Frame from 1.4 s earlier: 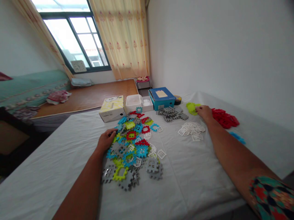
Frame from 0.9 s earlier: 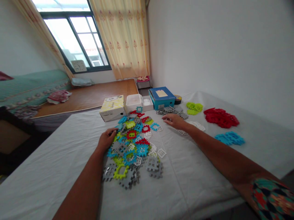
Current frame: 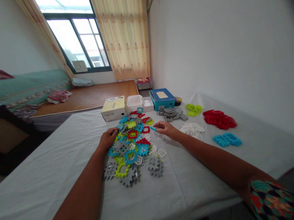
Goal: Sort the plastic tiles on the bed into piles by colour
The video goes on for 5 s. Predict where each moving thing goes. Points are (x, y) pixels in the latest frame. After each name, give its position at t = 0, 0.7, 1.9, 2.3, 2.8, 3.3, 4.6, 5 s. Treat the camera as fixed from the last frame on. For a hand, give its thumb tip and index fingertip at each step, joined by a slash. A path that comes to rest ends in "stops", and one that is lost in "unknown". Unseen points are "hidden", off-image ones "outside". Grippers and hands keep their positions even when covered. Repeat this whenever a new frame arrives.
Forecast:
blue frame tile: (153, 129) (233, 134) hidden hidden hidden hidden hidden hidden
grey tile: (154, 163) (154, 163) (148, 148) (152, 139) (154, 138) (164, 116) hidden hidden
grey tile: (157, 171) (157, 171) (157, 171) (157, 171) (157, 171) (157, 171) (163, 132) (171, 114)
left hand: (117, 131)/(119, 129) (117, 130)/(118, 128) (121, 133)/(124, 134) stops
right hand: (156, 131)/(153, 128) (228, 135)/(226, 132) (153, 154)/(149, 142) (155, 146)/(153, 134) (155, 144)/(155, 133) (165, 120)/(167, 113) (163, 128)/(162, 130) (169, 113)/(172, 109)

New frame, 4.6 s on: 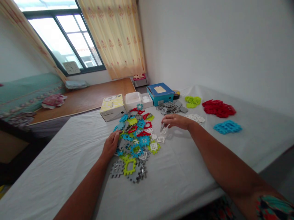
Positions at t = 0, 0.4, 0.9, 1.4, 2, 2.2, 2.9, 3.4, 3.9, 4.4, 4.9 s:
grey tile: (164, 125) (170, 107) hidden hidden hidden hidden hidden hidden hidden hidden hidden
white lattice tile: (154, 136) (154, 136) hidden hidden (161, 138) (160, 139) (190, 117) hidden hidden hidden hidden
right hand: (164, 122)/(163, 124) (168, 106)/(171, 103) (154, 141)/(152, 136) (159, 127)/(157, 127) (164, 142)/(158, 135) (164, 143)/(158, 138) (193, 116)/(189, 115) (185, 115)/(183, 116) (163, 138)/(159, 136) (168, 131)/(167, 129) (163, 144)/(158, 140)

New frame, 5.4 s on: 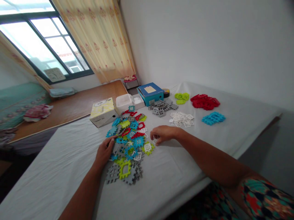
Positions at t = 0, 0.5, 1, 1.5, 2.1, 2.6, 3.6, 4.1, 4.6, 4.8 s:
small white square tile: (154, 141) (160, 129) hidden hidden hidden hidden hidden hidden hidden hidden
white lattice tile: (144, 130) (144, 130) (143, 130) (154, 130) (172, 117) hidden hidden hidden hidden hidden
small white tile: hidden hidden hidden hidden hidden (143, 134) (156, 127) (173, 114) hidden hidden
right hand: (158, 146)/(152, 141) (162, 132)/(161, 131) (147, 134)/(142, 129) (156, 136)/(152, 133) (166, 118)/(168, 117) (147, 138)/(136, 131) (157, 129)/(153, 128) (170, 113)/(170, 114) (154, 143)/(150, 137) (154, 136)/(151, 135)

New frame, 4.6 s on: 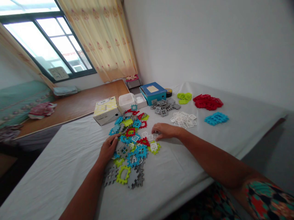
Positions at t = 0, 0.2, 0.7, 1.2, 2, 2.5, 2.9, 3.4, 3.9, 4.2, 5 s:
white lattice tile: (155, 136) (156, 133) (167, 116) hidden hidden hidden hidden hidden hidden hidden hidden
white lattice tile: (150, 137) (150, 137) (150, 137) (151, 136) (171, 113) hidden hidden hidden hidden hidden hidden
small white square tile: (145, 134) (145, 134) (145, 134) (145, 134) (145, 134) (151, 133) (157, 133) (167, 119) hidden hidden hidden
left hand: (118, 138)/(120, 136) (118, 138)/(120, 136) (118, 138)/(121, 136) (118, 138)/(121, 135) (118, 138)/(120, 136) (118, 138)/(120, 136) (118, 138)/(120, 136) (118, 138)/(121, 136) (120, 142)/(123, 137) (123, 142)/(124, 137) (125, 142)/(128, 139)
right hand: (157, 141)/(153, 136) (156, 134)/(154, 133) (165, 118)/(163, 116) (153, 140)/(151, 136) (169, 114)/(168, 114) (152, 136)/(151, 135) (157, 135)/(155, 132) (164, 118)/(164, 119) (150, 139)/(149, 138) (149, 140)/(147, 140) (137, 148)/(134, 147)

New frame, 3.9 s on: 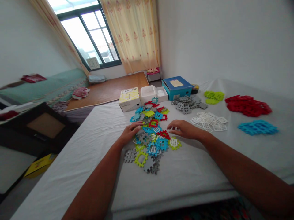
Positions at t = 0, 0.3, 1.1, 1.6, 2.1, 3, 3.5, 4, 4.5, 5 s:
grey tile: (144, 137) (144, 132) (147, 134) (150, 135) (151, 136) (185, 102) hidden hidden hidden hidden
grey tile: hidden hidden hidden hidden hidden hidden (151, 119) (168, 104) hidden hidden
left hand: (140, 128)/(142, 125) (142, 129)/(143, 125) (144, 130)/(147, 128) (148, 140)/(149, 131) (149, 140)/(150, 135) (146, 131)/(145, 125) (145, 131)/(144, 122) (141, 126)/(143, 122) (144, 132)/(145, 127) (143, 131)/(144, 127)
right hand: (169, 132)/(167, 131) (167, 133)/(165, 132) (154, 137)/(151, 136) (158, 134)/(155, 134) (155, 140)/(151, 136) (188, 100)/(188, 100) (158, 121)/(153, 116) (170, 104)/(170, 101) (168, 111)/(164, 109) (154, 119)/(151, 118)

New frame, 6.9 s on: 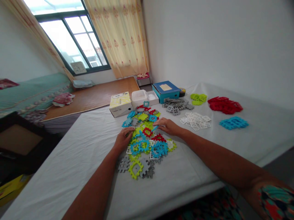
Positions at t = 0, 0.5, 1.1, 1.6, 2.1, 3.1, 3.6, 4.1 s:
blue frame tile: (156, 128) (200, 116) hidden hidden hidden hidden hidden hidden
red solid tile: (159, 138) (159, 138) (159, 138) (159, 136) (164, 133) hidden hidden hidden
red frame tile: (147, 133) (147, 133) (147, 133) (147, 133) (147, 133) (146, 135) (172, 117) hidden
right hand: (157, 127)/(153, 126) (202, 114)/(200, 111) (207, 119)/(204, 115) (161, 142)/(157, 134) (166, 133)/(166, 132) (147, 140)/(146, 133) (172, 114)/(170, 114) (204, 103)/(204, 101)

